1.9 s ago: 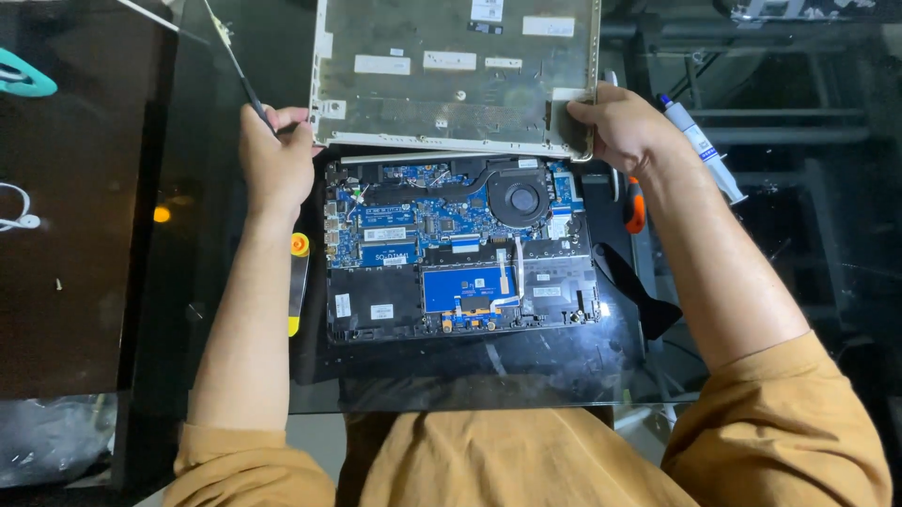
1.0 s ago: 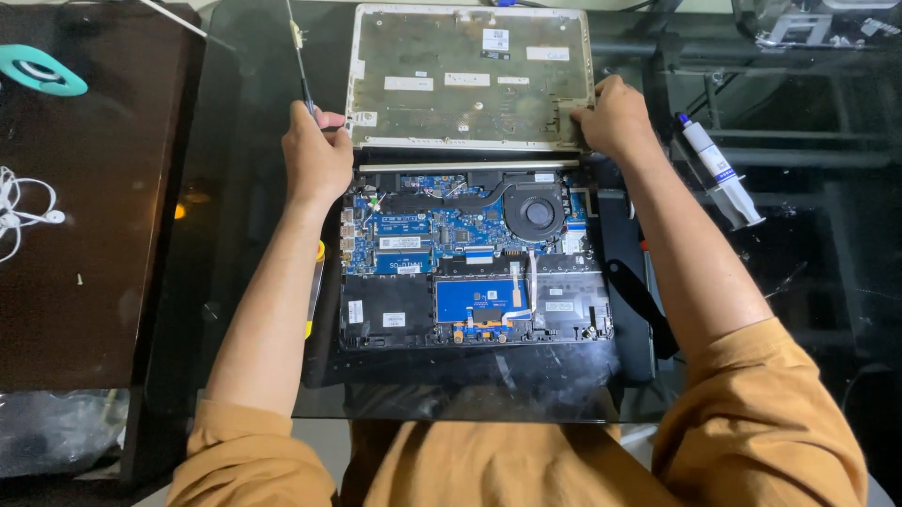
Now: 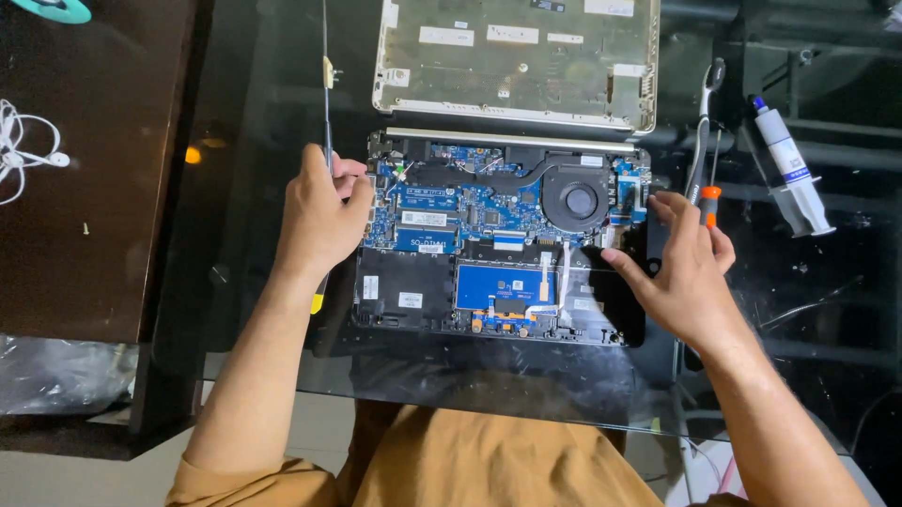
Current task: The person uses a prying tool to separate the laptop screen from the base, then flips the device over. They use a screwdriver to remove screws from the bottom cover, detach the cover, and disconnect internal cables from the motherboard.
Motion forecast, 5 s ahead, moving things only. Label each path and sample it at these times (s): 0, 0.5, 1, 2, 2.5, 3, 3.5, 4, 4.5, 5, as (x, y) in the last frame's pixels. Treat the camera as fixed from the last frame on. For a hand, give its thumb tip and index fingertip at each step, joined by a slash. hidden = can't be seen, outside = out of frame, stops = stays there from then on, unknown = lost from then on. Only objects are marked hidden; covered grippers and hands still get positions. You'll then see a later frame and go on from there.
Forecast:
thin dark-handled screwdriver with tape on its shaft: (328, 110) (294, 117) (314, 134) (349, 131) (358, 137) (434, 143) (422, 139) stops
left hand: (370, 182)/(349, 173) (302, 162)/(295, 177) (309, 175)/(301, 168) (332, 167)/(329, 171) (343, 170)/(340, 173) (410, 179)/(409, 174) (393, 180)/(393, 174) stops
right hand: (608, 258)/(662, 202) (647, 266)/(691, 221) (709, 297)/(700, 247) (574, 241)/(575, 237) (580, 237)/(582, 230) (560, 278)/(588, 245) (587, 304)/(600, 265) (583, 298)/(579, 292) (522, 239)/(518, 233) (524, 240)/(519, 237)

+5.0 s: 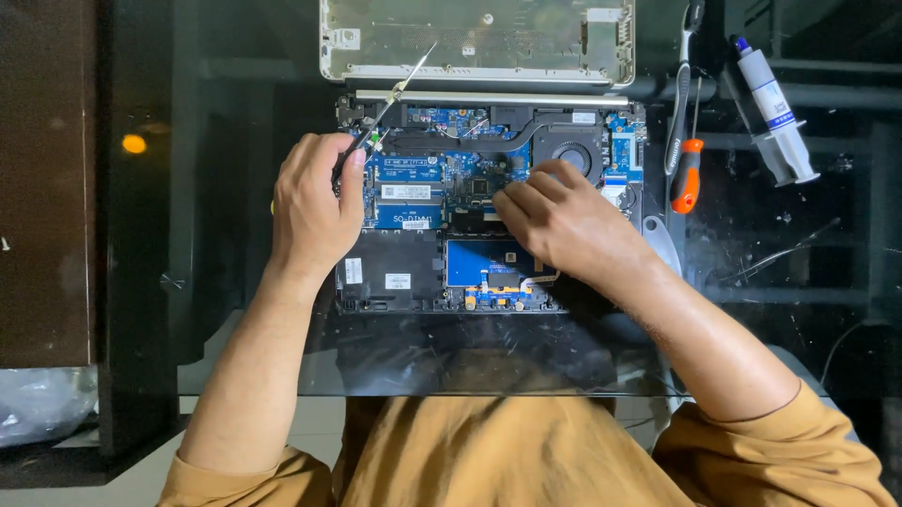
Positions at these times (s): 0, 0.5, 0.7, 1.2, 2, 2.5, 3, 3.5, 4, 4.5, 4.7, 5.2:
thin dark-handled screwdriver with tape on its shaft: (386, 108) (389, 111) (387, 110) (472, 178) (472, 180) (469, 180) (269, 125) (270, 119) stops
left hand: (360, 153)/(362, 147) (361, 156)/(362, 148) (359, 155)/(360, 149) (454, 239)/(462, 240) (465, 238)/(474, 238) (449, 233)/(467, 238) (268, 175)/(264, 157) (273, 161)/(265, 147) (342, 164)/(347, 156) stops
right hand: (510, 211)/(505, 208) (503, 199)/(502, 196) (498, 243)/(501, 212) (506, 296)/(527, 232) (508, 292)/(535, 251) (502, 283)/(515, 210) (488, 291)/(501, 233) (485, 300)/(502, 233) (472, 235)/(476, 187) (375, 169)/(366, 163) stops

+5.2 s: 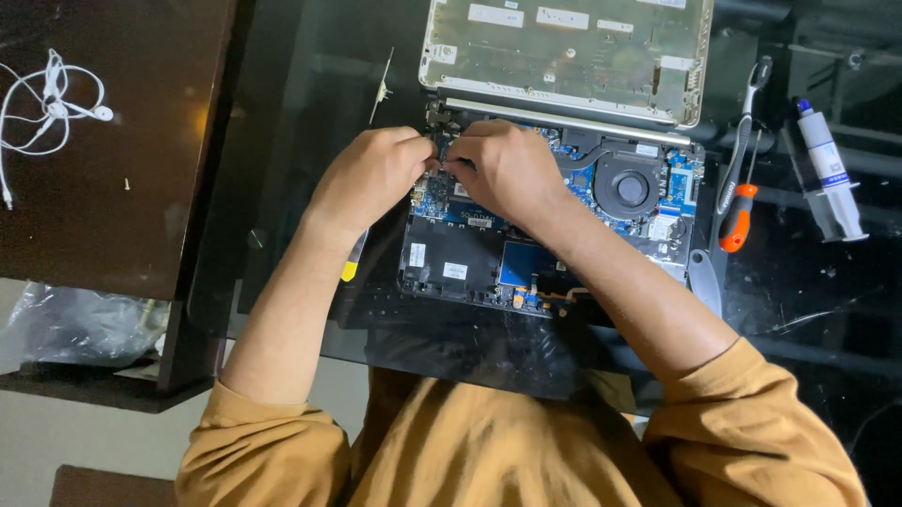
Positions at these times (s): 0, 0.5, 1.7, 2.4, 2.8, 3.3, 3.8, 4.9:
left hand: (423, 165)/(430, 163) (425, 167)/(427, 172) (419, 149)/(423, 142) (451, 164)/(455, 157) (602, 241)/(610, 232) (619, 240)/(626, 228) (628, 234)/(633, 228) (629, 226)/(632, 235)
right hand: (455, 167)/(450, 162) (458, 165)/(451, 163) (447, 150)/(441, 141) (673, 242)/(676, 226) (654, 242)/(657, 231) (643, 222)/(647, 219) (646, 229)/(659, 220) (649, 225)/(659, 217)

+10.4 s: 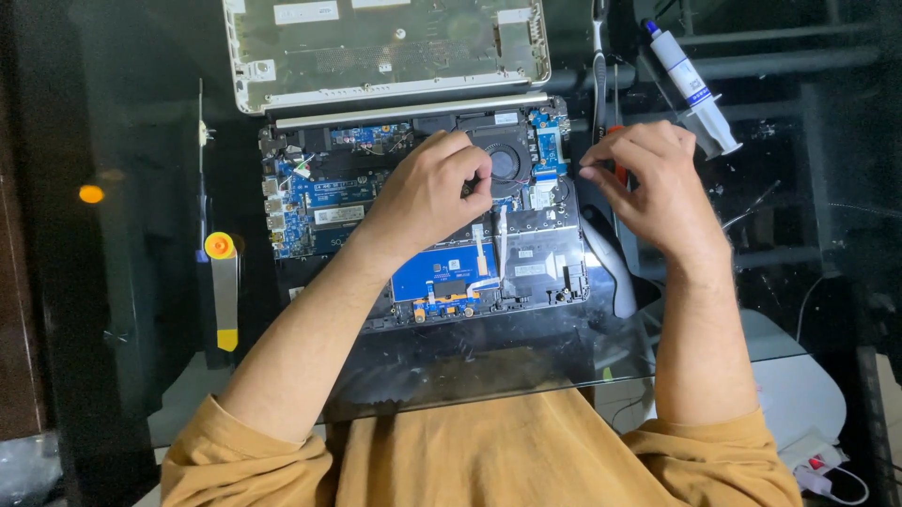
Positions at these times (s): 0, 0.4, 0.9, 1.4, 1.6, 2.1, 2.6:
left hand: (485, 177)/(480, 187) (489, 177)/(490, 179) (349, 72)/(349, 66) (294, 159)/(286, 152) (292, 159)/(285, 153) (277, 157)/(272, 152) (290, 163)/(286, 157)
right hand: (589, 175)/(588, 168) (571, 179)/(566, 171) (558, 173)/(557, 164) (551, 186)/(551, 176) (556, 186)/(551, 175) (566, 175)/(574, 150) (535, 230)/(561, 179)

